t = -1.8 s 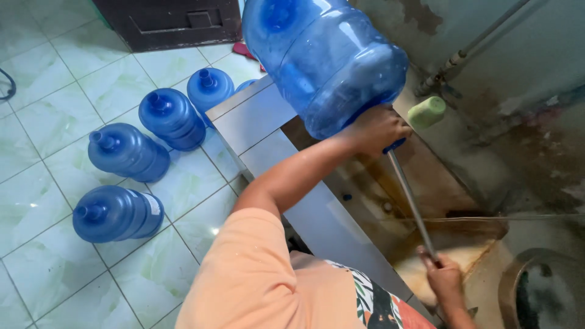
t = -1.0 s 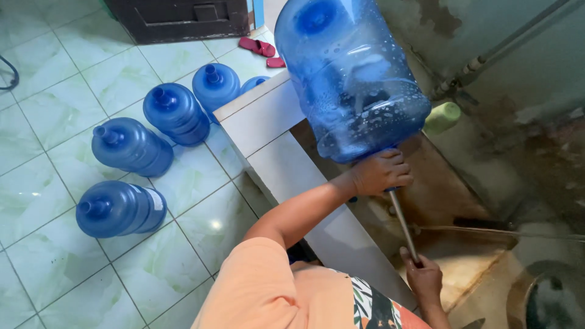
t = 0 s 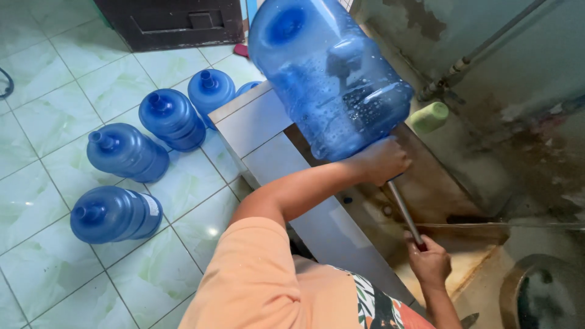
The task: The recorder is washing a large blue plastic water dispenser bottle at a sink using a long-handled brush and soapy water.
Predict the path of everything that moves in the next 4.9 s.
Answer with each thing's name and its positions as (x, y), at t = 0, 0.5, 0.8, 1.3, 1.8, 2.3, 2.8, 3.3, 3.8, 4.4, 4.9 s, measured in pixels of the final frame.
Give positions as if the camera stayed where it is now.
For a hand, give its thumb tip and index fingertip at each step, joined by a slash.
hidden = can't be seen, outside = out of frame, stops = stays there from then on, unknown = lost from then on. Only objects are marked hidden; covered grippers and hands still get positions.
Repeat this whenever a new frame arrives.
large blue water bottle: (329, 75) (339, 73) (339, 80) (341, 85) (337, 89) (339, 87) (338, 87) (348, 87) (349, 92) (343, 81) (344, 80)
long-handled metal bottle brush: (398, 196) (416, 192) (410, 195) (423, 194) (395, 203) (408, 199) (391, 205) (385, 207) (383, 214) (375, 208) (373, 207)
left hand: (383, 178)/(400, 166) (376, 176)/(399, 167) (380, 179)/(406, 165) (381, 177)/(405, 166) (385, 179)/(401, 170) (380, 181)/(399, 171) (379, 185)/(396, 176) (387, 186)/(402, 179) (385, 191)/(394, 184) (382, 181)/(392, 175) (382, 180)/(392, 174)
right hand: (404, 235)/(412, 243) (474, 243)/(476, 252) (445, 248)/(450, 263) (486, 247)/(488, 268) (397, 273)/(398, 282) (447, 256)/(452, 262) (399, 247)/(408, 261) (390, 246)/(394, 256) (384, 252)/(390, 263) (381, 265)/(382, 278) (374, 253)/(379, 267)

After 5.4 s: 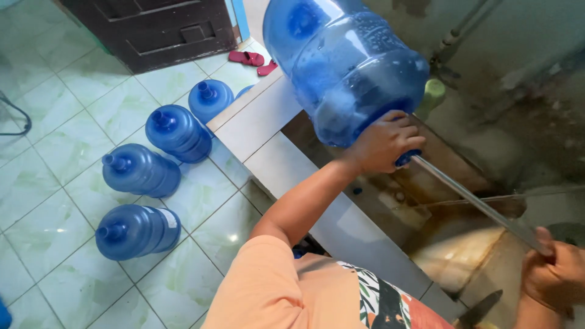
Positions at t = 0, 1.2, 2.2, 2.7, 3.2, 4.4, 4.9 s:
large blue water bottle: (346, 69) (321, 67) (323, 61) (319, 57) (310, 49) (341, 49) (341, 54)
long-handled metal bottle brush: (437, 174) (431, 165) (422, 164) (390, 171) hidden (434, 155) (398, 173)
left hand: (408, 163)/(420, 142) (396, 147)/(415, 124) (390, 132)/(412, 106) (383, 128)/(396, 116) (383, 122)/(398, 102) (392, 124)/(410, 104) (396, 131)/(411, 116)
right hand: (544, 240)/(551, 246) (513, 259)/(514, 256) (482, 264)/(489, 262) (422, 274)/(429, 296) unknown

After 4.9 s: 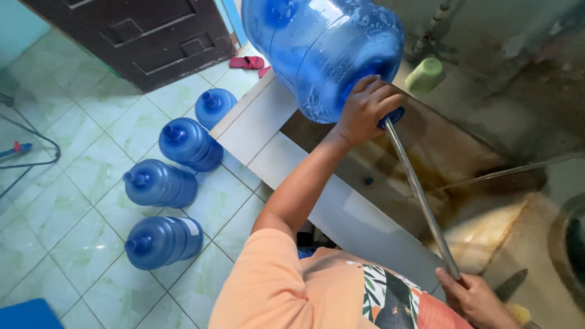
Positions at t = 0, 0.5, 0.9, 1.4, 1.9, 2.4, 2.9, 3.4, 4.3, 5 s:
large blue water bottle: (324, 48) (326, 64) (325, 67) (341, 48) (334, 42) (329, 40) (323, 32) (343, 46) (363, 51) (381, 57)
long-handled metal bottle brush: (404, 159) (425, 163) (407, 177) (424, 113) (358, 88) (364, 90) (358, 72) (366, 84) (461, 106) (525, 134)
left hand: (390, 117)/(402, 100) (390, 146)/(405, 129) (391, 153)/(404, 133) (405, 107)/(408, 74) (372, 101)/(363, 71) (375, 98)/(365, 71) (372, 91)/(365, 53) (387, 104)/(379, 70) (443, 126)/(470, 80) (480, 153)/(501, 125)
right hand: (449, 271)/(452, 285) (501, 234)/(507, 246) (426, 260)/(431, 271) (467, 150)/(474, 127) (389, 154)/(373, 142) (397, 92)/(380, 124) (376, 40)/(368, 92) (382, 36)/(386, 87) (548, 87)/(512, 118) outside

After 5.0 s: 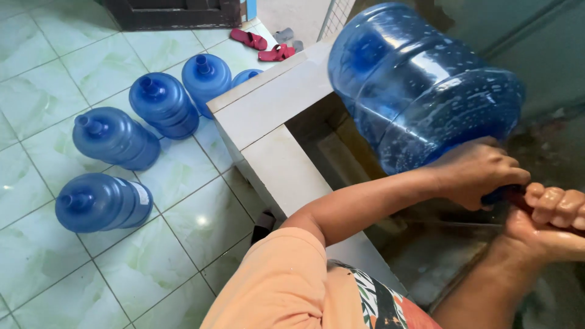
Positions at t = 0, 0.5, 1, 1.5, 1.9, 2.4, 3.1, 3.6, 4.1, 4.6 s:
large blue water bottle: (422, 87) (416, 98) (406, 97) (398, 81) (378, 74) (379, 78) (368, 86) (362, 81) (355, 87) (342, 98)
long-handled metal bottle brush: (516, 196) (511, 208) (434, 227) (412, 211) (404, 197) (398, 204) (387, 215) (397, 208) (396, 220) (399, 224)
left hand: (485, 204)/(514, 186) (480, 209)/(503, 192) (431, 217)/(446, 209) (409, 192)/(422, 189) (398, 198)/(421, 181) (388, 197)/(402, 186) (374, 211)/(388, 203) (390, 192)/(396, 190) (394, 205)/(410, 199) (384, 208)/(394, 204)
right hand: outside/(570, 229) (516, 231)/(533, 227) (446, 232)/(445, 233) (405, 228)/(425, 213) (402, 206)/(403, 206) (388, 213)/(393, 206) (386, 228)/(380, 219) (394, 222)/(402, 212) (386, 233)/(386, 226) (401, 250)/(409, 257)

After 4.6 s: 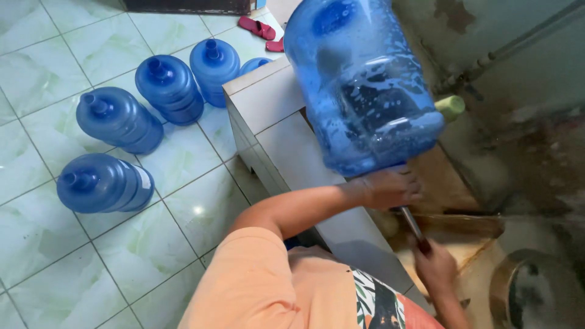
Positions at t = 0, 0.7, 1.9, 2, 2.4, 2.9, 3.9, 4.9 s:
large blue water bottle: (362, 87) (368, 79) (383, 78) (395, 82) (395, 84) (399, 88) (393, 79) (407, 82)
long-handled metal bottle brush: (409, 218) (392, 217) (386, 222) (387, 219) (394, 228) (393, 231) (389, 219) (408, 219)
left hand: (398, 199)/(409, 195) (392, 197)/(401, 193) (404, 199)/(414, 197) (411, 204)/(422, 203) (401, 200)/(416, 194) (413, 205)/(425, 202) (408, 199)/(416, 194) (414, 200)/(431, 195)
right hand: (409, 243)/(417, 250) (390, 245)/(396, 246) (379, 265)/(381, 266) (376, 241)/(381, 245) (396, 276)/(399, 278) (388, 265)/(392, 270) (384, 241)/(382, 250) (403, 239)/(408, 243)

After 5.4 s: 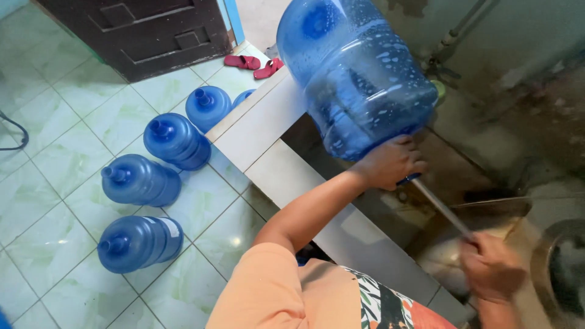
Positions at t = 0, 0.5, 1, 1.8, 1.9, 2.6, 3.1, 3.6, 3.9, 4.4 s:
large blue water bottle: (355, 75) (346, 70) (325, 72) (331, 64) (331, 59) (328, 71) (345, 79) (345, 79) (343, 51) (396, 74)
long-handled metal bottle brush: (428, 193) (410, 187) (420, 179) (398, 175) (396, 170) (401, 184) (411, 191) (400, 203) (414, 224) (436, 270)
left hand: (400, 181)/(422, 167) (393, 170)/(415, 152) (398, 157)/(415, 142) (382, 146)/(405, 131) (378, 149)/(399, 137) (391, 164)/(405, 151) (389, 175)/(407, 162) (392, 162)/(411, 148) (397, 158)/(408, 141) (419, 187)/(429, 182)
right hand: (462, 237)/(468, 243) (430, 268)/(436, 277) (448, 257)/(458, 265) (423, 257)/(427, 273) (418, 259)/(422, 275) (414, 251)/(422, 266) (445, 235)/(449, 235) (417, 273)/(409, 267) (426, 312)/(411, 310) outside

